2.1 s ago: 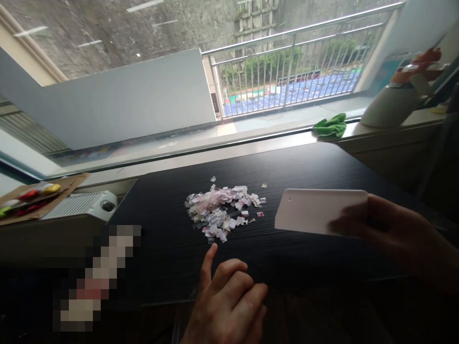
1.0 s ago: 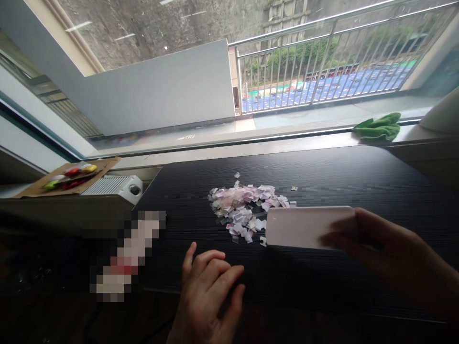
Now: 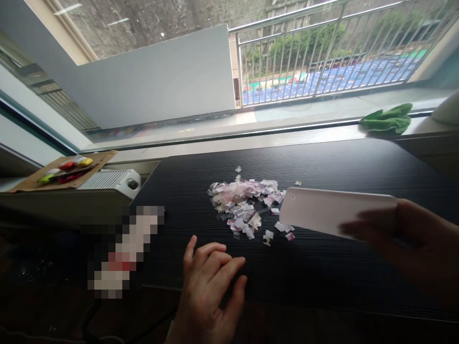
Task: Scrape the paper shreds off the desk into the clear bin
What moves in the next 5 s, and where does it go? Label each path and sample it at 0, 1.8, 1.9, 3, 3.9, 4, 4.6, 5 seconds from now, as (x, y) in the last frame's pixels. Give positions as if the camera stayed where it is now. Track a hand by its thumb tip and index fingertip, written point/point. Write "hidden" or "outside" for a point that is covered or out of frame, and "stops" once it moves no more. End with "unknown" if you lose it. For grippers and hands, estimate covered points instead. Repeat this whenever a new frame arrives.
white plastic scraper: (337, 213) (365, 227) (367, 217) (411, 251) outside outside outside outside
left hand: (235, 275)/(244, 263) (236, 280)/(249, 269) (238, 279)/(251, 269) (296, 290)/(303, 269) (374, 322)/(363, 284) (381, 321)/(373, 283) (397, 326)/(397, 296) (394, 323)/(388, 286)
right hand: (349, 229)/(355, 228) (389, 222)/(378, 217) (393, 219)/(379, 211) (452, 260)/(427, 244) outside outside outside outside

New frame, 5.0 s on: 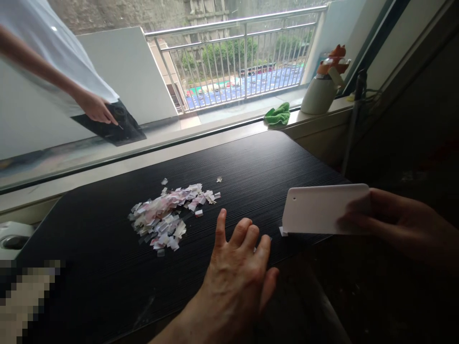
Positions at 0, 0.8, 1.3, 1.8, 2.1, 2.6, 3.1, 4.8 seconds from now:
white plastic scraper: (326, 209) (284, 212) (268, 212) (259, 223) (281, 204) (282, 222) (272, 205) (225, 248)
left hand: (277, 267)/(274, 241) (196, 256)/(205, 246) (219, 266)/(223, 259) (218, 272)/(222, 262) (240, 280)/(239, 263) (255, 280)/(257, 265) (251, 286)/(250, 268) (156, 299)/(167, 282)
right hand: (340, 213)/(342, 207) (297, 212)/(304, 211) (278, 213)/(283, 211) (268, 215)/(272, 210) (293, 203)/(294, 200) (296, 219)/(292, 214) (284, 207)/(287, 206) (235, 247)/(242, 246)

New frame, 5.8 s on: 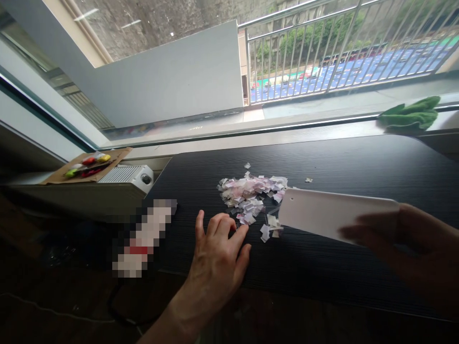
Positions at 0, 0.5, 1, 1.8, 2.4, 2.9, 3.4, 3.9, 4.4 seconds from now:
white plastic scraper: (337, 216) (332, 222) (327, 224) (334, 230) (363, 225) (347, 214) (370, 239) (355, 246) (303, 265)
left hand: (247, 243)/(253, 229) (256, 250)/(262, 236) (268, 253)/(278, 239) (251, 256)/(258, 243) (255, 250)/(262, 237) (275, 243)/(277, 234) (285, 267)/(292, 257) (275, 278)/(283, 265) (252, 277)/(264, 261)
right hand: (348, 230)/(354, 227) (350, 235)/(356, 234) (343, 234)/(348, 232) (346, 243)/(352, 239) (373, 238)/(380, 235) (368, 232)/(372, 229) (390, 250)/(389, 246) (382, 243)/(376, 240) (327, 247)/(319, 245)

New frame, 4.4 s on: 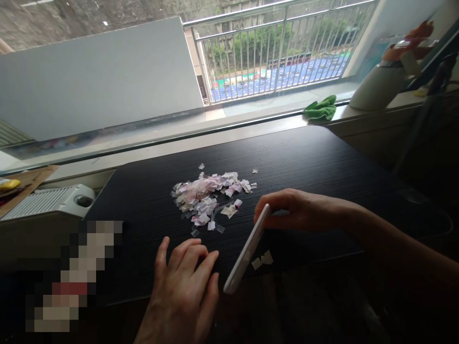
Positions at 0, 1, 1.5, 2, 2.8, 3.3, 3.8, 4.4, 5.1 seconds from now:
white plastic scraper: (247, 248) (347, 254) (297, 285) (301, 293) (312, 307) (313, 265) (314, 222) (249, 189) (271, 191)
left hand: (209, 274)/(220, 255) (237, 290)/(246, 274) (222, 298)/(238, 280) (213, 292)/(226, 274) (209, 267)/(219, 252) (200, 256)/(210, 244) (197, 254)/(206, 242) (204, 241)/(215, 228) (223, 243)/(222, 238)
right hand: (262, 227)/(260, 227) (372, 250)/(356, 246) (321, 301)/(325, 321) (331, 302)/(315, 298) (342, 308)/(325, 301) unknown

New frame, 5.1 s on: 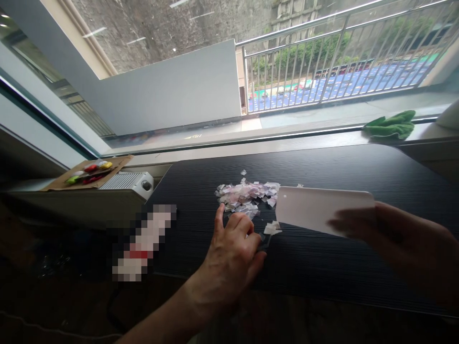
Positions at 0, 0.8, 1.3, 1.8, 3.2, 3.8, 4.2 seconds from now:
white plastic scraper: (324, 210) (298, 225) (295, 233) (297, 244) (308, 249) (343, 242) (368, 243)
left hand: (262, 251)/(261, 246) (231, 265)/(241, 257) (227, 251)/(235, 242) (224, 259)/(230, 249) (225, 263)/(232, 253) (252, 274)/(264, 259) (306, 305)/(315, 284)
right hand: (343, 223)/(335, 219) (318, 231)/(311, 230) (310, 232)/(305, 233) (315, 253)/(308, 251) (321, 259)/(315, 251) (358, 248)/(355, 248) (394, 243)/(379, 241)

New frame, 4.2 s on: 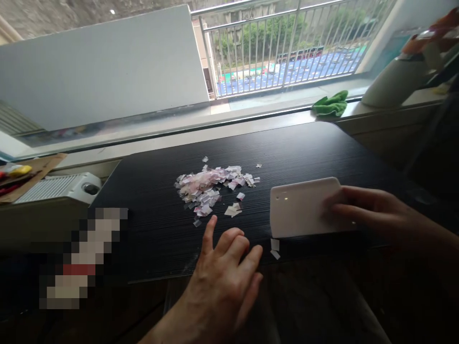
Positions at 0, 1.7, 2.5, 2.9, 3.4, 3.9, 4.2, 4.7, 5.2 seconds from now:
white plastic scraper: (308, 207) (283, 183) (288, 174) (282, 181) (282, 187) (297, 187) (287, 195) (306, 200) (304, 205)
left hand: (260, 272)/(268, 252) (217, 250)/(226, 241) (212, 246)/(217, 238) (212, 247)/(218, 239) (212, 247)/(218, 239) (210, 247)/(217, 239) (209, 248)/(216, 238) (249, 261)/(260, 245) (263, 262)/(277, 253)
right hand: (325, 203)/(317, 204) (296, 184)/(289, 185) (295, 179)/(294, 178) (293, 183)/(290, 183) (295, 186)/(290, 186) (316, 183)/(310, 186) (301, 188)/(295, 188) (321, 193)/(314, 192) (320, 197)/(311, 197)

